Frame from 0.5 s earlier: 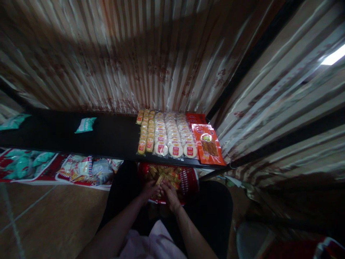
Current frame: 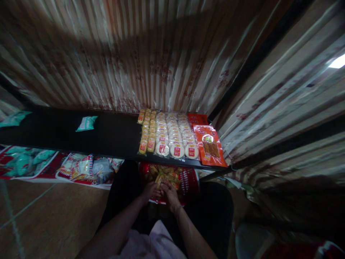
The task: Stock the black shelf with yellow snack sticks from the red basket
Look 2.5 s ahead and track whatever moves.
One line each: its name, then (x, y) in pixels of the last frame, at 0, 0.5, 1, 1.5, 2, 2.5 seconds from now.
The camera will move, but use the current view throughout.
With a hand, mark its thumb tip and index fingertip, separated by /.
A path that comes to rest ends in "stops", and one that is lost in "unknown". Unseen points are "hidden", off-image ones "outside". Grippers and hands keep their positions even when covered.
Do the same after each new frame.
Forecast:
yellow snack stick packet with red label: (159, 180) (160, 179) (162, 180) (160, 181) (159, 179) (151, 172)
left hand: (160, 182)/(160, 185) (162, 184)/(163, 184) (161, 184)/(161, 182) (159, 186)/(156, 184) (157, 184)/(156, 183) (148, 179)/(149, 172)

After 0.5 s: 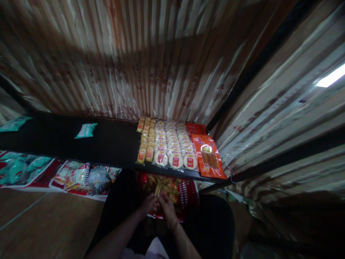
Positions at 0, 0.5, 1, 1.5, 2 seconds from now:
yellow snack stick packet with red label: (158, 190) (160, 192) (158, 193) (157, 191) (149, 183)
left hand: (160, 196)/(161, 196) (159, 196)/(158, 194) (156, 198)/(154, 196) (154, 196)/(153, 195) (146, 190)/(146, 182)

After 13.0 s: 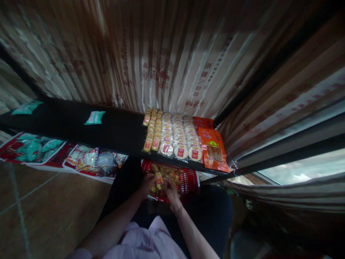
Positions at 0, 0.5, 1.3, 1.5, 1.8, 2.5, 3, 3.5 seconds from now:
yellow snack stick packet with red label: (158, 181) (158, 180) (156, 176) (158, 174) (160, 177) (160, 177) (152, 171) (143, 158)
left hand: (158, 176)/(156, 176) (158, 179)/(158, 177) (157, 180)/(159, 175) (157, 179)/(159, 175) (158, 178)/(159, 175) (158, 183)/(158, 177) (151, 178)/(150, 171) (141, 164)/(140, 157)
right hand: (162, 184)/(162, 179) (161, 183)/(160, 181) (159, 183)/(156, 182) (161, 181)/(159, 180) (162, 181)/(163, 180) (162, 181)/(162, 181) (155, 177)/(155, 176) (146, 166)/(145, 160)

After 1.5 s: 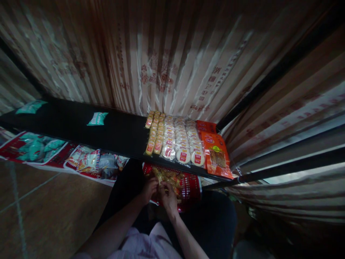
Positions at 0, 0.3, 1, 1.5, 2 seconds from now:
yellow snack stick packet with red label: (159, 178) (161, 181) (161, 182) (154, 175) (145, 161)
left hand: (159, 183)/(160, 180) (159, 183)/(160, 179) (160, 188)/(160, 182) (153, 183)/(152, 174) (143, 168)/(142, 161)
right hand: (162, 186)/(161, 184) (164, 186)/(164, 185) (164, 186)/(164, 186) (157, 182)/(157, 180) (148, 170)/(147, 164)

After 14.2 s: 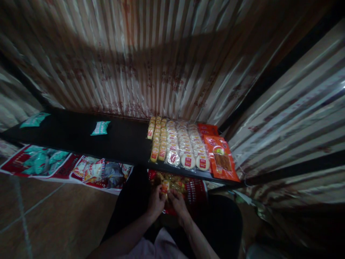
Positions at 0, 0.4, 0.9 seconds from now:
yellow snack stick packet with red label: (164, 188) (164, 187) (160, 181)
left hand: (163, 196)/(164, 186) (164, 195)/(164, 186) (160, 187)/(157, 181)
right hand: (167, 191)/(167, 193) (167, 191)/(167, 193) (163, 185)/(162, 182)

